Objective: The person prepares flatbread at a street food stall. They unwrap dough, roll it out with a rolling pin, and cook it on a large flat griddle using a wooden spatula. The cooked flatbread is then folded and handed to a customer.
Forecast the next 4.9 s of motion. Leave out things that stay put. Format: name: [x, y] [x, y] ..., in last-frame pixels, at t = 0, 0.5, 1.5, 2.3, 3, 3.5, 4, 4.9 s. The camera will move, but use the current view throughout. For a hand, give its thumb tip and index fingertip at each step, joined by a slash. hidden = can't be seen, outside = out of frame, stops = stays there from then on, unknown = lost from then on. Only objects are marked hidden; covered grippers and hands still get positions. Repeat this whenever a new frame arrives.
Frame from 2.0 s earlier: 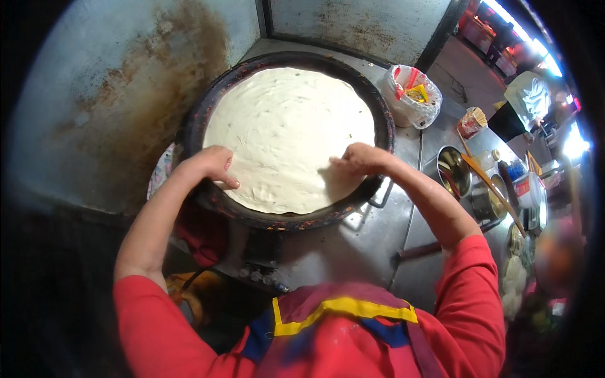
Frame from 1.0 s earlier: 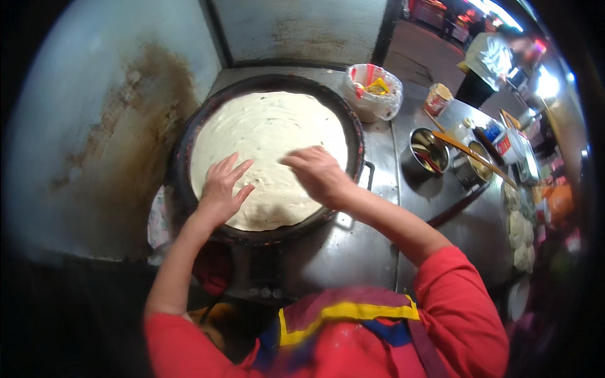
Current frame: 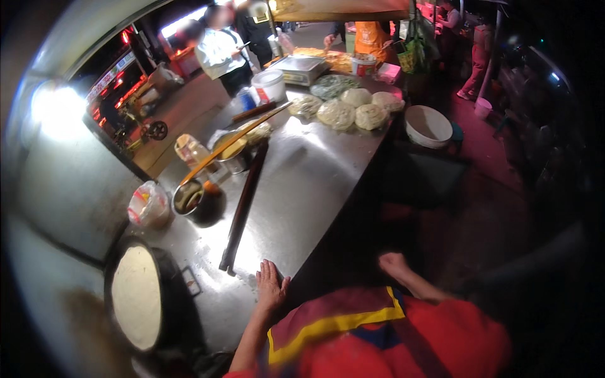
clear plastic dough bag: hidden hidden hidden hidden [427, 148] [425, 162] [419, 157] [421, 162]
left hand: [287, 278]/[269, 261] [302, 227]/[289, 219] [362, 163]/[356, 152] [359, 168]/[343, 164] [357, 170]/[344, 164] [356, 169]/[343, 164] [355, 171]/[342, 166] [355, 171]/[345, 161]
right hand: [381, 259]/[379, 261] [412, 258]/[410, 258] [446, 168]/[444, 167] [415, 161]/[417, 160] [428, 149]/[428, 147] [428, 169]/[426, 167] [416, 174]/[412, 176] [427, 159]/[425, 156]

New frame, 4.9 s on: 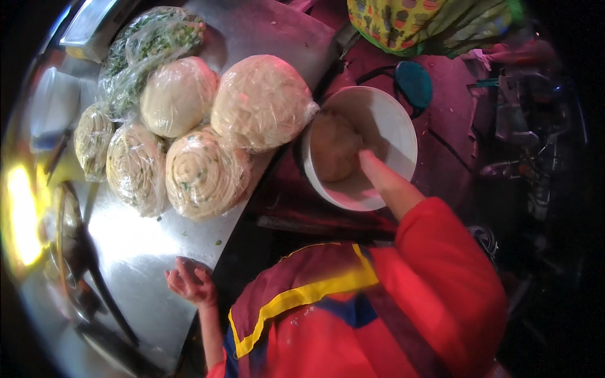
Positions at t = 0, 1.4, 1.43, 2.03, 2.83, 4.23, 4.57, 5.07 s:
pale dough ball: [337, 146] [342, 145] [341, 143] [357, 210] [141, 320] [145, 305] [151, 293] [158, 290]
clear plastic dough bag: [340, 146] [345, 139] [345, 137] [361, 155] [142, 272] [152, 268] [158, 261] [168, 266]
left hand: [197, 270]/[179, 259] [205, 259]/[189, 251] [205, 258]/[189, 251] [207, 257]/[185, 250] [164, 306]/[150, 304] [177, 299]/[161, 292] [190, 296]/[188, 294] [173, 301]/[158, 299]
right hand: [352, 147]/[351, 136] [355, 158]/[354, 147] [357, 160]/[356, 149] [365, 173]/[365, 149] [153, 269]/[144, 258] [170, 250]/[162, 242] [149, 217]/[150, 221] [178, 230]/[177, 222]

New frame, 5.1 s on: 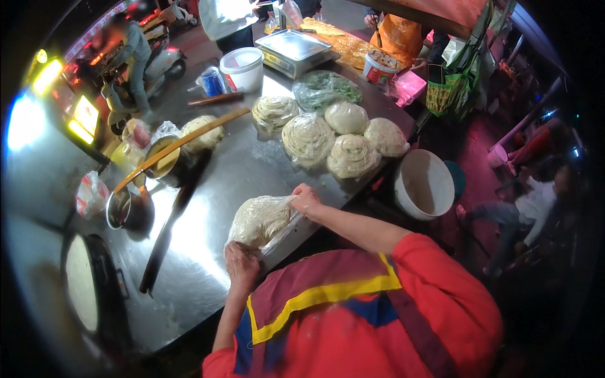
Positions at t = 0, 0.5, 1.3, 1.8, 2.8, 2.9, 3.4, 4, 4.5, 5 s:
pale dough ball: [261, 221] [246, 222] [196, 269] [233, 250] [268, 216] [262, 229] [267, 235] [255, 241] [266, 243] [245, 243]
clear plastic dough bag: [268, 221] [244, 214] [421, 184] hidden hidden hidden hidden hidden hidden hidden
left hand: [250, 253]/[237, 242] [223, 228]/[233, 222] [177, 259]/[189, 252] [209, 247]/[218, 234] [232, 219]/[259, 205] [226, 223]/[251, 209] [240, 221]/[240, 224] [225, 237]/[247, 219] [237, 228]/[248, 227] [215, 240]/[237, 221]
right hand: [292, 203]/[293, 197] [234, 200]/[236, 204] [456, 157]/[447, 154] [386, 153]/[388, 145] [262, 202]/[255, 201] [259, 228]/[250, 216] [255, 213]/[250, 219] [252, 218]/[245, 215] [253, 215]/[247, 226] [252, 222]/[246, 213]

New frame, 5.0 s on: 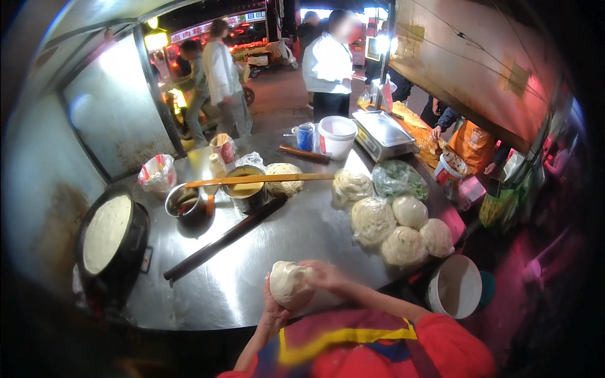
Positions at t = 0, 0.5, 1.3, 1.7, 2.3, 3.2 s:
pale dough ball: [290, 284] [308, 290] [297, 261] [293, 256] [299, 257] [300, 258]
left hand: [266, 271]/[291, 265] [292, 265]/[309, 274] [299, 256]/[287, 240] [296, 249]/[287, 234] [308, 254]/[297, 236] [300, 262]/[292, 244]
right hand: [307, 271]/[302, 261] [304, 271]/[297, 278] [297, 254]/[296, 236] [296, 250]/[293, 232] [304, 255]/[301, 236] [302, 261]/[298, 241]

